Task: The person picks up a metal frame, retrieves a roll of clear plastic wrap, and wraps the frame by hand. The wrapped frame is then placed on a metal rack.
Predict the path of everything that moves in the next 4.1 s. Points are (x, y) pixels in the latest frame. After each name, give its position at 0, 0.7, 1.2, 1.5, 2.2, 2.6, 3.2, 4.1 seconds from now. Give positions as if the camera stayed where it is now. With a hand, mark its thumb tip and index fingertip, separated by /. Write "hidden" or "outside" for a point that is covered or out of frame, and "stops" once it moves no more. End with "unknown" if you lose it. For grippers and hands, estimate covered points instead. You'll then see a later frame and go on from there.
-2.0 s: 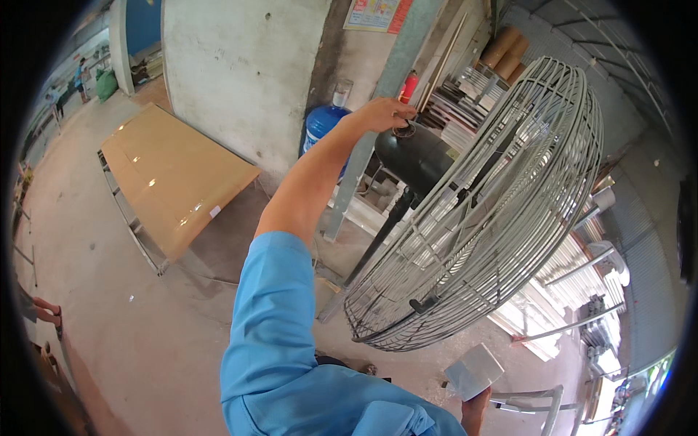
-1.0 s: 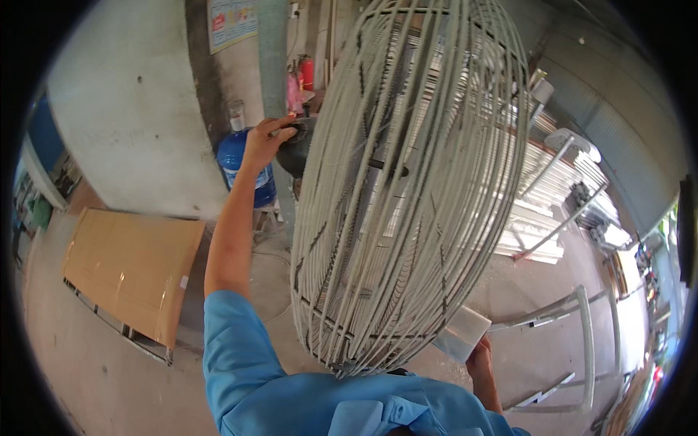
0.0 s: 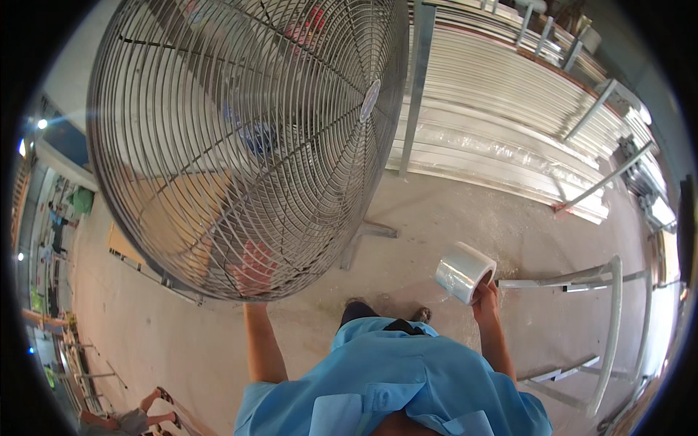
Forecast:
roll of clear plastic wrap: (466, 272) (484, 268) (478, 267) (476, 269) (540, 289) (568, 294) (585, 289) (607, 289)
large pedestal fan with wire cage: (262, 131) (308, 140) (275, 145) (617, 206) stops
left hand: (231, 265)/(253, 245) (262, 274)/(277, 246) (253, 272)/(272, 248) (298, 282)/(306, 279) (525, 294)/(522, 293) (543, 275)/(540, 278) (584, 263)/(583, 266) (615, 269)/(618, 279)
right hand: (477, 283)/(478, 271) (496, 277)/(495, 265) (490, 278)/(489, 266) (489, 279)/(489, 268) (546, 301)/(556, 290) (570, 307)/(582, 304) (582, 299)/(590, 300) (612, 297)/(612, 309)

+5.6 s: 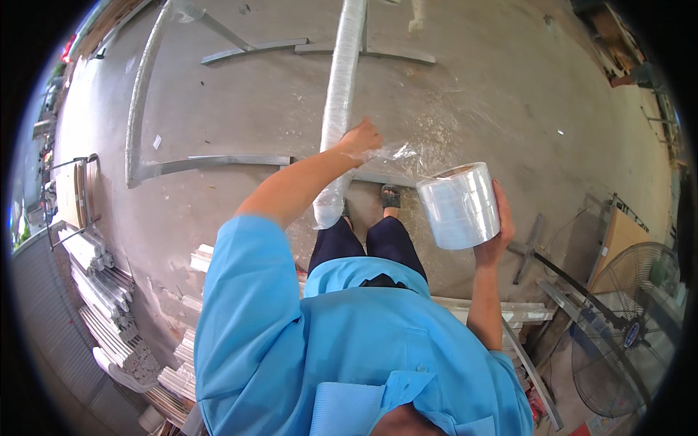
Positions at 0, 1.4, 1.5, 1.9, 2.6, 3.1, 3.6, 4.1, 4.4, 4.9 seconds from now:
roll of clear plastic wrap: (459, 206) (402, 162) (376, 169) (321, 163) (309, 183) (296, 202) (276, 225) (356, 259) (422, 216) (397, 172)
left hand: (366, 154)/(371, 147) (316, 193)/(319, 196) (326, 193)/(329, 196) (321, 194)/(321, 192) (305, 197)/(304, 194) (314, 200)/(311, 197) (289, 225)/(280, 224) (365, 265)/(357, 264) (438, 193)/(434, 204) (346, 208)/(329, 183)
right hand: (482, 202)/(495, 181) (413, 169)/(424, 152) (390, 170)/(399, 152) (343, 180)/(345, 156) (312, 179)/(307, 167) (365, 177)/(356, 169) (330, 208)/(340, 190) (392, 195)/(372, 166) (457, 215)/(454, 185) (414, 173)/(412, 152)

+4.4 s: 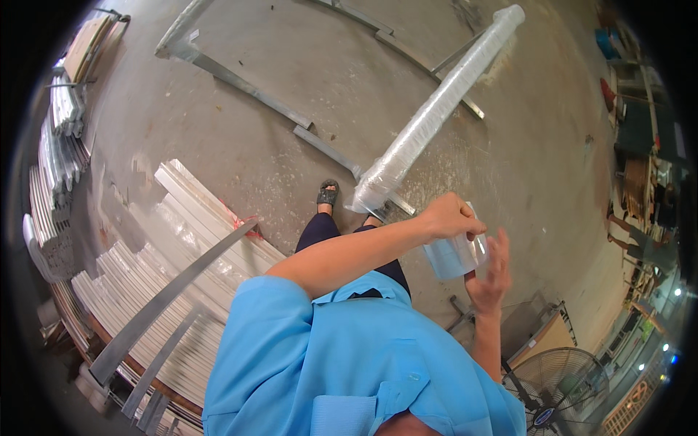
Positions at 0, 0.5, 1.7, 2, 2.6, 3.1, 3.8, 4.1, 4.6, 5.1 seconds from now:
roll of clear plastic wrap: (455, 245) (417, 192) (310, 157) (466, 187) (374, 150) (321, 130) (408, 177) (434, 191) (400, 189) (411, 181)
left hand: (481, 234)/(468, 240) (376, 201)/(370, 169) (277, 158)/(295, 117) (472, 198)/(447, 134) (338, 164)/(331, 141) (306, 124)/(309, 109) (404, 197)/(392, 133) (396, 160)/(399, 141) (376, 168)/(379, 163) (404, 152)/(407, 160)
right hand: (472, 257)/(492, 234) (431, 201)/(441, 183) (417, 191)/(447, 151) (463, 213)/(503, 188) (381, 164)/(394, 153) (342, 164)/(342, 136) (399, 226)/(452, 179) (446, 205)/(452, 186) (427, 193)/(405, 182) (419, 189)/(417, 178)

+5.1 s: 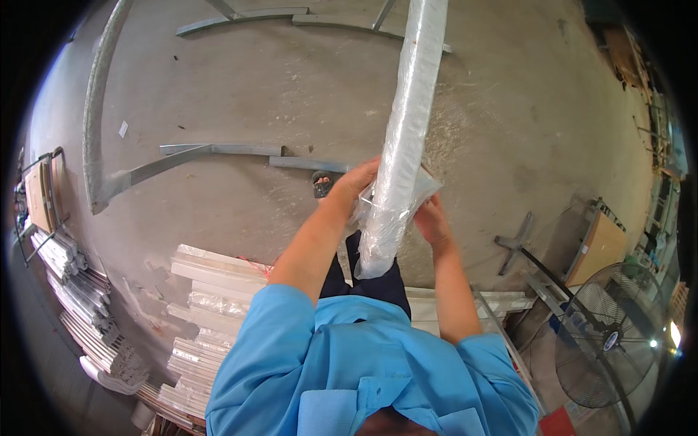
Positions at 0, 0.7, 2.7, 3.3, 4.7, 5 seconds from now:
roll of clear plastic wrap: (412, 190) (389, 247) (461, 206) (389, 160) (433, 167) (410, 168)
left hand: (391, 163)/(398, 164) (370, 245)/(366, 189) (465, 206)/(433, 152) (349, 157)/(335, 148) (367, 138)/(376, 143) (381, 148)/(388, 154)
right hand: (425, 198)/(417, 179) (472, 231)/(469, 189) (493, 236)/(500, 175) (394, 153)/(402, 137) (462, 162)/(439, 153) (420, 150)/(404, 147)

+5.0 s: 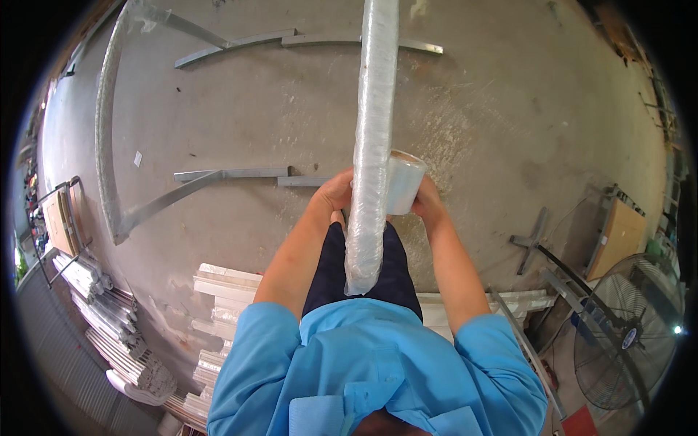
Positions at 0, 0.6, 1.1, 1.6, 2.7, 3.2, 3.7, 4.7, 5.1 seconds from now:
roll of clear plastic wrap: (399, 183) (380, 172) (349, 169) (283, 165) (419, 135) (293, 143) (439, 119) (312, 133) (411, 119)
left hand: (368, 167)/(378, 171) (357, 158)/(376, 161) (337, 168)/(340, 147) (246, 165)/(277, 144) (359, 148)/(353, 137) (268, 139)/(289, 128) (419, 104)/(390, 85) (308, 117)/(324, 118) (434, 70)/(425, 95)
right hand: (406, 164)/(392, 163) (409, 170)/(407, 168) (378, 155)/(369, 154) (386, 153)/(379, 149) (412, 142)/(435, 133) (382, 143)/(386, 130) (438, 137)/(473, 105) (397, 160)/(417, 128) (426, 146)/(460, 129)

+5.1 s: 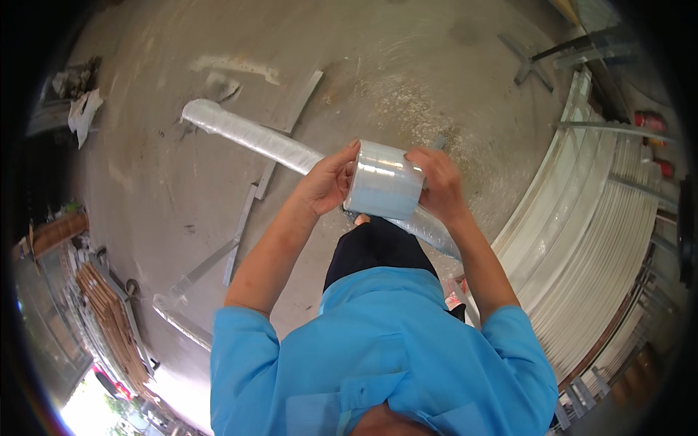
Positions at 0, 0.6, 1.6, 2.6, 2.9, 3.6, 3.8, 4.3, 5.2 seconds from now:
roll of clear plastic wrap: (385, 180) (391, 158) (377, 177) (379, 152) (369, 168) (327, 179) (353, 127) (343, 207) (353, 156)
left hand: (353, 143)/(370, 156) (337, 212)/(337, 198) (363, 203)/(365, 190) (332, 132)/(354, 143) (332, 212)/(330, 201) (300, 142)/(316, 149) (334, 97)/(342, 107) (334, 228)/(331, 210) (313, 209)/(315, 201)
right hand: (409, 175)/(407, 152) (408, 154)/(405, 135) (399, 182)/(398, 158) (404, 150)/(390, 130) (388, 159)/(380, 142) (397, 186)/(372, 140) (384, 125)/(368, 102) (358, 201)/(348, 192) (367, 149)/(355, 131)

